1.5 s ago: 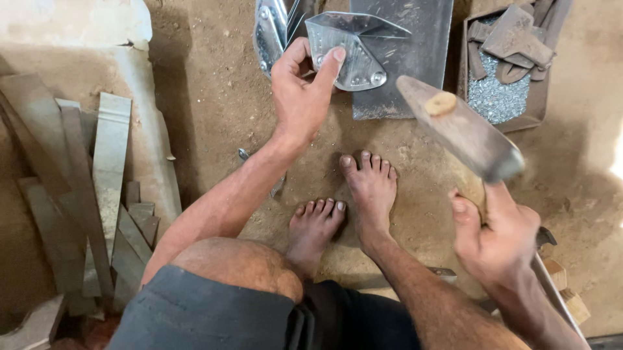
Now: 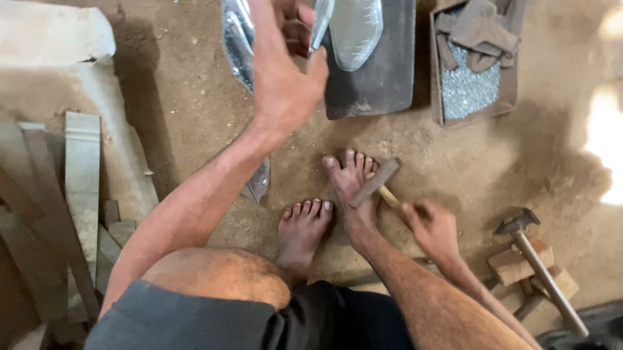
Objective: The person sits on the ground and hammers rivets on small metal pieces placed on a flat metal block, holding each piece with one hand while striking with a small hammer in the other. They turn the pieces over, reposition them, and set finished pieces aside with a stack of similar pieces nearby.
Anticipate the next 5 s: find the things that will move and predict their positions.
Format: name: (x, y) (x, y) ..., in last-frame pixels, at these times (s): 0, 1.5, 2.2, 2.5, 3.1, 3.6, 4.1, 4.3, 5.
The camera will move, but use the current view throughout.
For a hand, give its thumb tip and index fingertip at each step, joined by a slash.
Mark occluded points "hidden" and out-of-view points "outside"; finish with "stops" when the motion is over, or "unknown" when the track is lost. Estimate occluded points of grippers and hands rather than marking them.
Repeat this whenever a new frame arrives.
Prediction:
small wooden-handled hammer: (387, 194) (405, 188) (470, 130) (566, 134) (469, 145) (393, 171) stops
folded shiny metal piece: (346, 29) (336, 62) (361, 39) (373, 16) outside (256, 172) (242, 172) stops
folded shiny metal piece: hidden hidden hidden hidden hidden outside outside (249, 11) (228, 45)
left hand: (323, 44)/(301, 3) (318, 76)/(316, 82) (336, 62)/(328, 74) (347, 41)/(341, 53) (346, 28)/(338, 20) (271, 136)/(248, 145) (246, 62)/outside (252, 70)/outside (241, 94)/(211, 23)
right hand: (404, 204)/(410, 201) (419, 220)/(431, 213) (446, 167)/(465, 153) (500, 167)/(544, 157) (442, 173)/(458, 176) (451, 171)/(448, 161) (427, 173)/(424, 166) (422, 181)/(421, 180) (410, 182)/(412, 178)

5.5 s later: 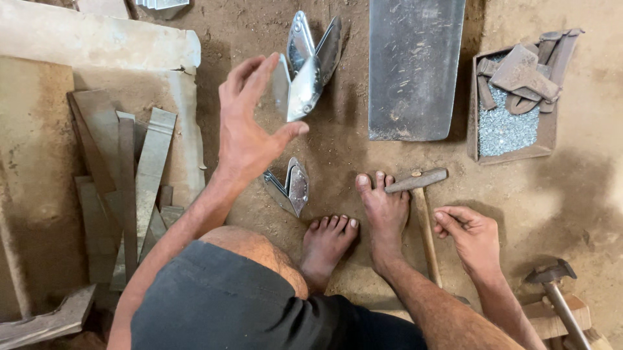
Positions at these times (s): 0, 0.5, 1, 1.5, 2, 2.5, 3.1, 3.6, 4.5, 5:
small wooden-handled hammer: (422, 206) (422, 206) (422, 206) (422, 206) (422, 206) (424, 202) (468, 165) (486, 183) (466, 147) (473, 129)
folded shiny metal piece: (300, 89) (309, 99) (302, 112) (332, 186) (254, 106) (408, 37) (416, 70) (423, 66) (415, 50) (427, 43)
folded shiny metal piece: hidden hidden hidden (336, 163) (304, 86) stops
left hand: (304, 134)/(273, 61) (305, 129)/(310, 70) (305, 155)/(292, 100) (337, 199)/(339, 130) (277, 101)/(249, 77) (402, 42)/outside (386, 89)/(387, 63) (387, 93)/(396, 64) (387, 58)/(396, 15) (397, 58)/(415, 4)
right hand: (440, 217)/(437, 211) (430, 158)/(429, 153) (355, 180)/(357, 155) (330, 225)/(316, 170) (342, 140)/(353, 115) (414, 229)/(435, 216) (467, 223)/(467, 220) (471, 210)/(476, 206) (465, 197)/(475, 207) (464, 168)/(479, 172)

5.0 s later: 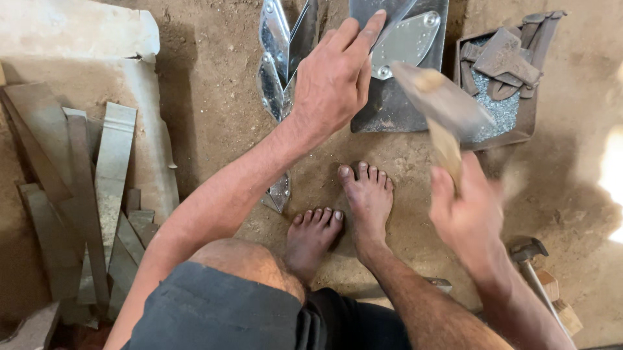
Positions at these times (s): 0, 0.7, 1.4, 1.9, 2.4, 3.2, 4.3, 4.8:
small wooden-handled hammer: (443, 126) (423, 102) (416, 99) (396, 195) (396, 195) (433, 158) (517, 262) (390, 199)
folded shiny metal piece: (399, 39) (404, 36) (406, 38) (373, 57) (343, 39) (350, 68) (354, 66) (368, 47)
left hand: (370, 52)/outside (372, 45)/outside (374, 39)/(400, 4) (366, 68)/(360, 65) (341, 37)/(347, 41) (344, 72)/(343, 78) (350, 60)/(344, 71) (342, 56)/outside
right hand: (435, 162)/(449, 165) (435, 159)/(448, 163) (420, 144)/(437, 154) (433, 200)/(431, 193) (373, 90)/(398, 81) (438, 218)/(443, 210) (433, 234)/(444, 213) (443, 205)/(437, 202)

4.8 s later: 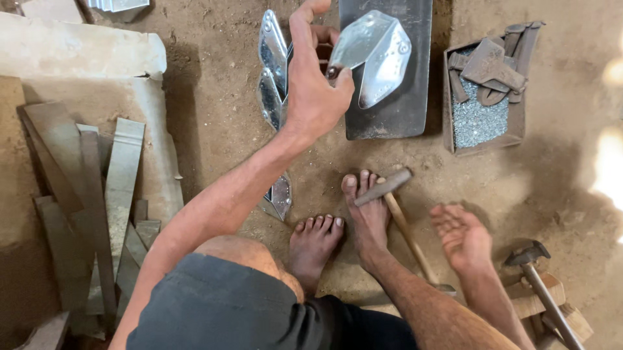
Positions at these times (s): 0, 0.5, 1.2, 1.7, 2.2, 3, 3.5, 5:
small wooden-handled hammer: (396, 210) (396, 210) (403, 204) (447, 162) (433, 146) (413, 202) (392, 207) (392, 207)
folded shiny metal piece: (373, 55) (373, 68) (368, 84) (368, 91) (366, 89) (363, 82) (289, 153) (279, 203)
folded shiny metal piece: (273, 100) (273, 100) (273, 100) (273, 100) (273, 100) (273, 100) (273, 100) (380, 72)
left hand: (347, 65)/(324, 3) (353, 81)/(345, 92) (348, 87)/(342, 98) (347, 94)/(332, 104) (348, 92)/(334, 102) (347, 90)/(336, 82) (296, 130)/(269, 144) (359, 79)/(352, 59)
right hand: (451, 211)/(445, 208) (416, 168)/(417, 164) (403, 231)/(414, 220) (440, 193)/(453, 180) (439, 192)/(450, 182) (415, 223)/(428, 223) (442, 205)/(440, 199) (394, 216)/(409, 200)

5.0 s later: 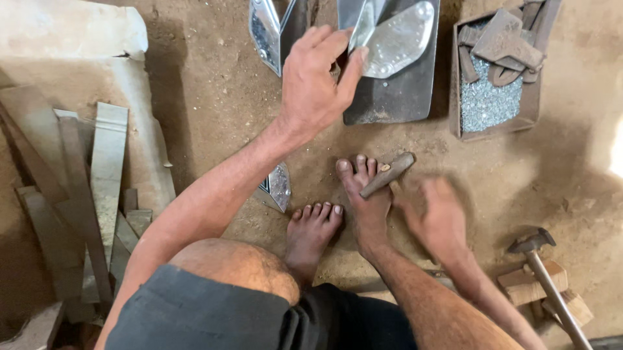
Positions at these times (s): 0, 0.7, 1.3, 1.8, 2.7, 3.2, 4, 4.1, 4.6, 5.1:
small wooden-handled hammer: (394, 187) (462, 149) (470, 161) (409, 112) (404, 186) (404, 186) (402, 185) (402, 187) (449, 142) (432, 118)
folded shiny metal piece: (389, 39) (396, 52) (399, 50) (399, 44) (352, 65) (346, 61) (343, 60) (337, 53) (335, 50) (337, 47)
left hand: (365, 51)/(356, 28) (364, 76)/(370, 40) (367, 67)/(371, 40) (373, 50)/(378, 31) (340, 66)/(336, 76) (335, 60)/(336, 65) (328, 60)/(335, 59) (324, 56)/(331, 55) (321, 46)/(328, 50) (329, 42)/(332, 51)
right hand: (400, 200)/(415, 184) (453, 180)/(471, 159) (467, 195)/(493, 175) (417, 155)/(435, 163) (492, 105)/(495, 108) (494, 109)/(496, 105) (404, 202)/(416, 183) (406, 205)/(416, 189) (442, 194)/(453, 173) (438, 176)/(450, 147)

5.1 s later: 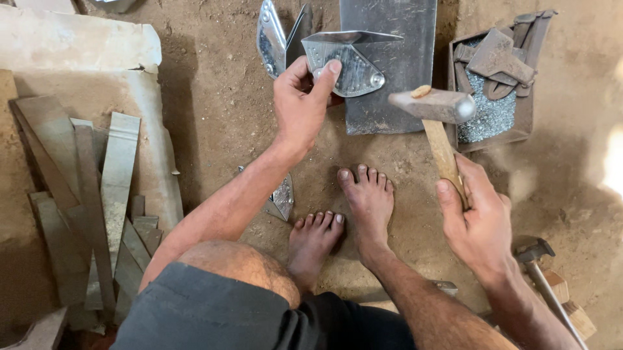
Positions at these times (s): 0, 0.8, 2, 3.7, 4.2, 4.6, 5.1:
small wooden-handled hammer: (436, 131) (456, 139) hidden hidden (381, 169) (379, 179) (379, 179)
folded shiny metal piece: (347, 63) (347, 61) (381, 5) (381, 5) (381, 5) (367, 27) (342, 57)
left hand: (337, 58)/(340, 68) (340, 55)/(341, 64) outside (313, 76)/(325, 39) (308, 52)/(297, 13) (363, 37)/(356, 44) (335, 60)/(325, 78)
right hand: (443, 188)/(454, 160) (446, 177)/(460, 164) (436, 177)/(434, 174) (398, 176)/(393, 165) (349, 238)/(343, 230) (441, 116)/(450, 100) (442, 115)/(444, 108)

